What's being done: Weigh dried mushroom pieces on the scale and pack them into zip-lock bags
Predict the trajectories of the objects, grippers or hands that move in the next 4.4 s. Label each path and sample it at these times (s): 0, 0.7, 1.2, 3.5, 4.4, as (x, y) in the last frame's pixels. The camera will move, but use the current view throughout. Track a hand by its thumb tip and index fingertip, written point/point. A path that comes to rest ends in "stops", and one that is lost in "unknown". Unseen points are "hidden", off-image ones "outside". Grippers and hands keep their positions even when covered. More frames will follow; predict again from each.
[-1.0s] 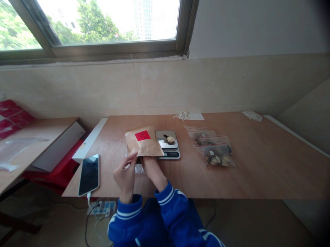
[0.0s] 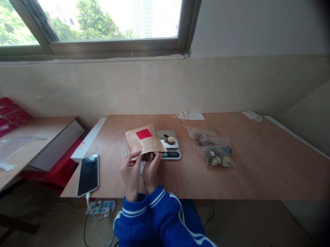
brown paper pouch with red label: (145, 141) (134, 135) (125, 139) (134, 141) (133, 142)
handful of dark dried mushroom pieces: (148, 157) (170, 152) (158, 141) (162, 142) (162, 142)
left hand: (140, 155)/(140, 153) (115, 134)/(114, 133) (105, 139)/(101, 138) (130, 154)/(127, 155) (126, 153)/(123, 153)
right hand: (153, 155)/(150, 153) (174, 147)/(172, 146) (161, 135)/(158, 131) unknown

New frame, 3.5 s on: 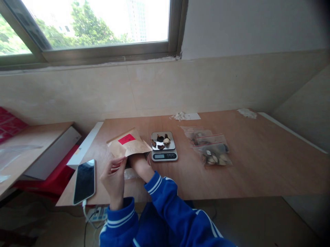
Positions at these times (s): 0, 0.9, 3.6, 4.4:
large dark dried mushroom piece: hidden (163, 159) (169, 144) (169, 144)

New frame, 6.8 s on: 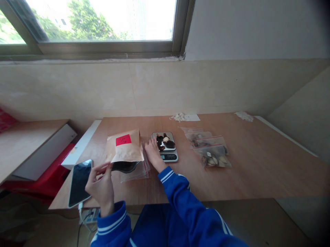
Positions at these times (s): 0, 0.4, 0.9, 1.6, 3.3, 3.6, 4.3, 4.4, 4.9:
brown paper pouch with red label: (124, 149) (125, 149) (125, 149) (126, 149) (129, 146) (129, 144) (120, 128) (119, 126) (126, 123)
left hand: (111, 162)/(107, 163) (112, 163)/(108, 163) (113, 163)/(109, 163) (115, 163)/(111, 163) (123, 162)/(121, 163) (121, 157)/(118, 158) unknown
right hand: (148, 145)/(146, 144) (150, 146)/(147, 145) (155, 147)/(152, 142) (147, 170)/(136, 171) unknown

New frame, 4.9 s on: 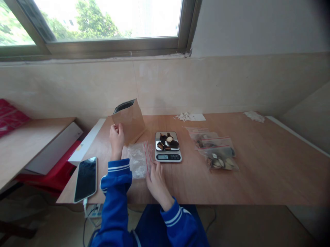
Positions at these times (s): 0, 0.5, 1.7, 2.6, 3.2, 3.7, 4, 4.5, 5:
clear zip-lock bag with red seal: (139, 160) (139, 160) (147, 144) (147, 147) (143, 149) (143, 149) (145, 148) (146, 146) (148, 146)
pale dried mushroom piece: (170, 139) (170, 139) (170, 139) hidden hidden (170, 136) (157, 140) (155, 146) (153, 151)
right hand: (149, 173)/(147, 163) (147, 171)/(145, 170) (176, 148)/(174, 142) (158, 140)/(158, 139) (163, 142)/(162, 135) (168, 136)/(166, 131) (161, 132)/(156, 131) (147, 141)/(144, 138) (161, 140)/(159, 136)

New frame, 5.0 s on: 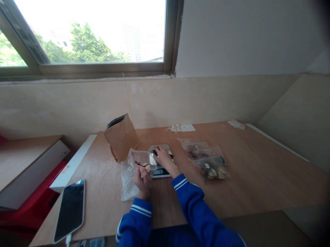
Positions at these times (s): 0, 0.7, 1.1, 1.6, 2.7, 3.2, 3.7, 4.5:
clear zip-lock bag with red seal: (142, 161) (140, 162) (140, 161) (140, 162) (173, 175) (167, 186) (166, 182) (167, 182)
pale dried mushroom piece: (147, 166) hidden hidden hidden (183, 180) (179, 188) (176, 181) (178, 182)
round dark dried mushroom piece: (155, 152) (149, 155) (144, 163) (144, 163) (173, 181) (170, 191) (168, 185) (170, 187)
small brown dried mushroom piece: (172, 156) (170, 156) (170, 156) (152, 152) hidden hidden hidden hidden
left hand: (142, 169)/(145, 174) (141, 168)/(145, 172) (141, 167)/(144, 173) (141, 167)/(144, 173) (150, 173)/(148, 165) (158, 177)/(157, 182) (152, 173)/(155, 175) (149, 173)/(151, 173)
right hand: (155, 153)/(153, 149) (152, 149)/(148, 149) (168, 156)/(164, 153) (149, 152)/(146, 149) (185, 171)/(173, 172) (182, 171)/(174, 178) (180, 170)/(178, 172) (185, 172)/(178, 174)

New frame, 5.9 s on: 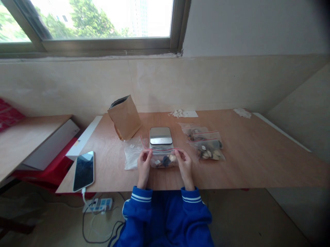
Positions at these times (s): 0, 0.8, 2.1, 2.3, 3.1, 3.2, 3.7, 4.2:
left hand: (151, 152)/(152, 153) (153, 153)/(154, 155) (154, 155)/(154, 156) (155, 155)/(155, 157) (157, 157)/(157, 158) stops
right hand: (176, 151)/(175, 151) (174, 152)/(173, 152) (170, 155)/(169, 154) (169, 155)/(168, 154) (167, 156)/(167, 156) (166, 157)/(165, 157) (166, 155)/(166, 156) (166, 156)/(165, 154)

